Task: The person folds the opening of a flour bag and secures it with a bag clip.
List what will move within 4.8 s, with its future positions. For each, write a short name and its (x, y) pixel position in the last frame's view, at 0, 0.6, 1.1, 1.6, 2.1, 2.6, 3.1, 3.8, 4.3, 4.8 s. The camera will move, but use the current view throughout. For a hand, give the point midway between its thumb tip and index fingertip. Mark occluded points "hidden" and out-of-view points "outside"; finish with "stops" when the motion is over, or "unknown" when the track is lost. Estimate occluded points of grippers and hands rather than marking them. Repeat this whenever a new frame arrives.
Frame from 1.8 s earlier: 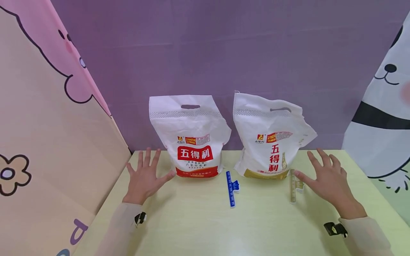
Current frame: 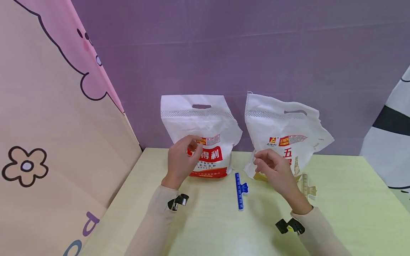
left hand: (196, 142) (201, 137) (205, 133) (209, 130) (211, 126) (212, 118) (211, 112) (214, 106) (215, 105) (212, 101)
right hand: (248, 158) (245, 154) (245, 151) (245, 149) (243, 147) (240, 143) (236, 138) (229, 133) stops

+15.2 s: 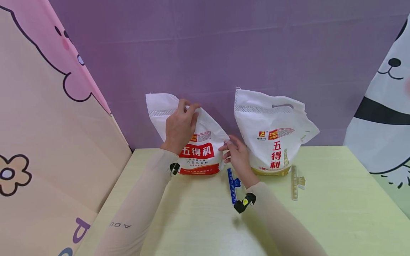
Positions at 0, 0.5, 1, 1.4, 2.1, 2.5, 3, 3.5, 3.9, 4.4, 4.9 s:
right hand: (222, 139) (226, 156) (230, 164) (229, 172) (232, 178) (232, 182) (232, 182) (233, 184) (233, 184) (229, 179) (226, 178)

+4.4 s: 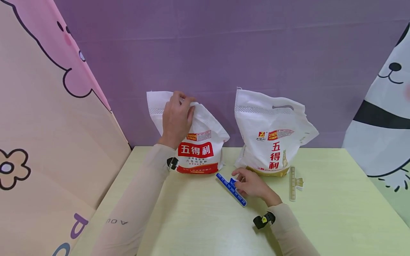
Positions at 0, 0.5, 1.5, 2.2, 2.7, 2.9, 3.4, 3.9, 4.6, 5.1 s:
blue bag clip: (232, 188) (231, 185) (230, 174) (232, 168) (231, 167) (231, 165) (229, 160) (227, 146) (222, 125) (221, 117)
right hand: (227, 179) (225, 177) (227, 171) (230, 165) (229, 164) (229, 162) (228, 156) (226, 142) (223, 122) (221, 114)

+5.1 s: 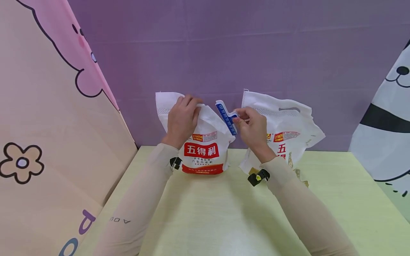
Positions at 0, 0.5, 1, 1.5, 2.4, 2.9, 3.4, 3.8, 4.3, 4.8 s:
blue bag clip: (227, 118) (224, 115) (224, 114) (223, 116) (223, 118) (222, 119) stops
right hand: (227, 115) (224, 111) (224, 111) (223, 112) (222, 114) (221, 115) (220, 116) stops

